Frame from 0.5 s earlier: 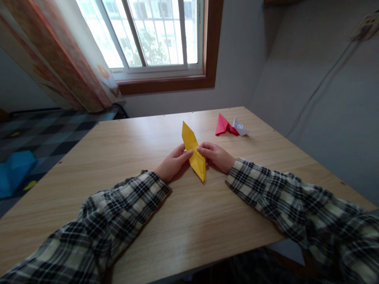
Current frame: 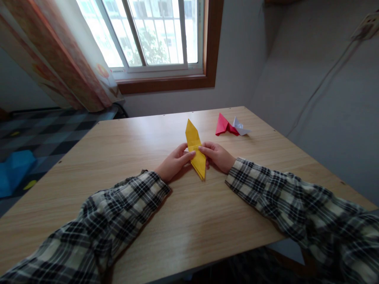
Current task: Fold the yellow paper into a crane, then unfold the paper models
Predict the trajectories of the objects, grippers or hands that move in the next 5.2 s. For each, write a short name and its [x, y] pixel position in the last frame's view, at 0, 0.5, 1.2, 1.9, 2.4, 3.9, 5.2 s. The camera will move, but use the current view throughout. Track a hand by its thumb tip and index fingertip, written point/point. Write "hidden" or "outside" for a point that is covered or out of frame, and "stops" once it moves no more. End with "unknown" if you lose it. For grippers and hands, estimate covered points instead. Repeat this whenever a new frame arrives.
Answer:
yellow origami paper: [195, 151] [195, 148] [192, 147] [198, 155] [195, 150] [193, 143] [194, 140]
left hand: [196, 153]/[198, 148] [197, 153]/[200, 148] [192, 147]/[195, 148] [198, 156]/[201, 159] [194, 149]/[195, 155] [192, 148]/[193, 156] [198, 153]/[196, 160]
right hand: [197, 148]/[200, 153] [198, 146]/[200, 152] [195, 155]/[199, 160] [195, 154]/[193, 159] [197, 149]/[199, 154] [196, 152]/[198, 151] [197, 151]/[202, 145]

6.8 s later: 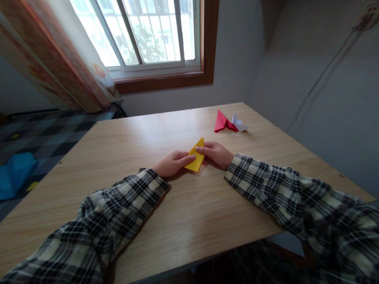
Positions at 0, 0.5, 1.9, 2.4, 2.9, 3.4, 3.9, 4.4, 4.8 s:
yellow origami paper: [196, 156] [196, 159] [192, 144] stops
left hand: [198, 158]/[200, 166] [198, 160]/[194, 170] [193, 150]/[185, 147] [192, 149]/[189, 153] [194, 152]/[190, 153] [195, 153]/[195, 148] [194, 152]/[193, 149] [192, 151]/[186, 144] [193, 150]/[190, 151]
right hand: [194, 148]/[193, 155] [198, 141]/[199, 153] [194, 152]/[196, 152] [194, 152]/[197, 151] [193, 152]/[195, 148] [194, 150]/[190, 145] [193, 150]/[193, 147] [193, 150]/[199, 151] [193, 151]/[196, 152]

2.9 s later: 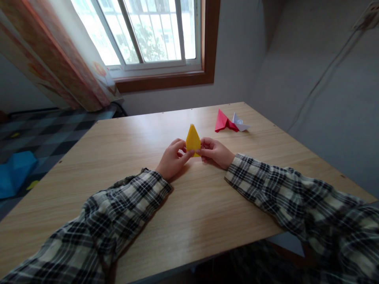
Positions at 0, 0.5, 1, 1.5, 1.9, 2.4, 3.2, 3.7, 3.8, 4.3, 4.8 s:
yellow origami paper: [193, 141] [192, 141] [192, 141] [194, 140] [194, 142] [195, 152] [195, 160] [196, 160] [197, 160] [201, 154] [201, 152]
left hand: [195, 151]/[191, 153] [196, 152]/[196, 148] [195, 151]/[194, 148] [193, 151]/[187, 144] [194, 150]/[191, 150] [195, 151]/[188, 160] [195, 156]/[189, 164] [197, 157]/[189, 165] [198, 156]/[189, 165] [200, 163]/[198, 162] [200, 162]/[197, 161]
right hand: [194, 151]/[196, 147] [195, 150]/[191, 144] [194, 150]/[194, 146] [194, 150]/[200, 150] [194, 150]/[197, 151] [193, 150]/[198, 159] [197, 143]/[202, 155] [199, 141]/[201, 151] [199, 140]/[201, 150] [204, 133]/[206, 144] [206, 131]/[202, 140]

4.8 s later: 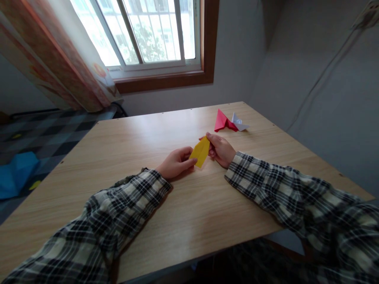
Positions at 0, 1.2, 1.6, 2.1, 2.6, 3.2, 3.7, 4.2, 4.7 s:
yellow origami paper: [200, 152] [192, 140] [192, 140] [192, 146] stops
left hand: [199, 162]/[196, 161] [197, 153]/[194, 148] [197, 153]/[194, 149] [195, 153]/[195, 145] [190, 148]/[196, 145] [194, 149]/[194, 146] [196, 153]/[196, 146] [195, 150]/[195, 149] [194, 149]/[192, 152]
right hand: [205, 131]/[201, 140] [196, 149]/[197, 144] [198, 150]/[197, 148] [198, 153]/[193, 152] [199, 152]/[194, 152] [202, 149]/[198, 141] [195, 148]/[197, 148] [194, 151]/[196, 153] [196, 149]/[200, 154]

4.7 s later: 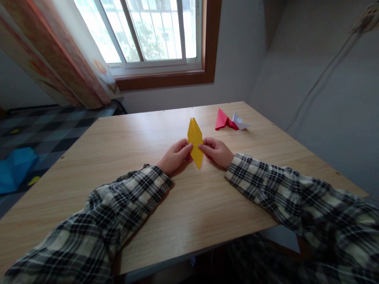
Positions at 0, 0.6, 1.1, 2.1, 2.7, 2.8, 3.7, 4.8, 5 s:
right hand: [197, 146]/[201, 151] [198, 145]/[202, 152] [199, 143]/[203, 151] [196, 147]/[200, 146] [196, 149]/[195, 146] [196, 148]/[197, 145] [196, 147]/[198, 138] [200, 146]/[192, 144] [200, 146]/[193, 143]

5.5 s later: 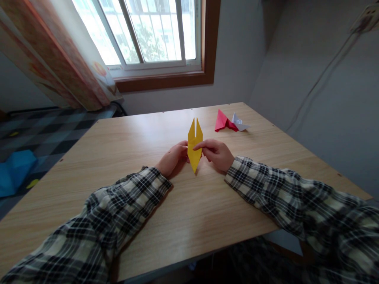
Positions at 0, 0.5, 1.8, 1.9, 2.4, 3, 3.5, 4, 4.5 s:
yellow origami paper: [195, 145] [194, 145] [196, 148] [196, 149] [196, 149] [203, 161] [206, 169] stops
left hand: [191, 148]/[198, 148] [194, 147]/[197, 148] [195, 149]/[196, 153] [196, 149]/[196, 154] [197, 149]/[197, 153] [204, 160]/[203, 164] [195, 149]/[195, 149] [197, 152]/[195, 149] [196, 153]/[193, 151]
right hand: [201, 149]/[194, 150] [202, 150]/[194, 150] [197, 148]/[197, 153] [197, 149]/[197, 153] [197, 148]/[199, 153] [199, 144]/[200, 149] [195, 155]/[194, 158] stops

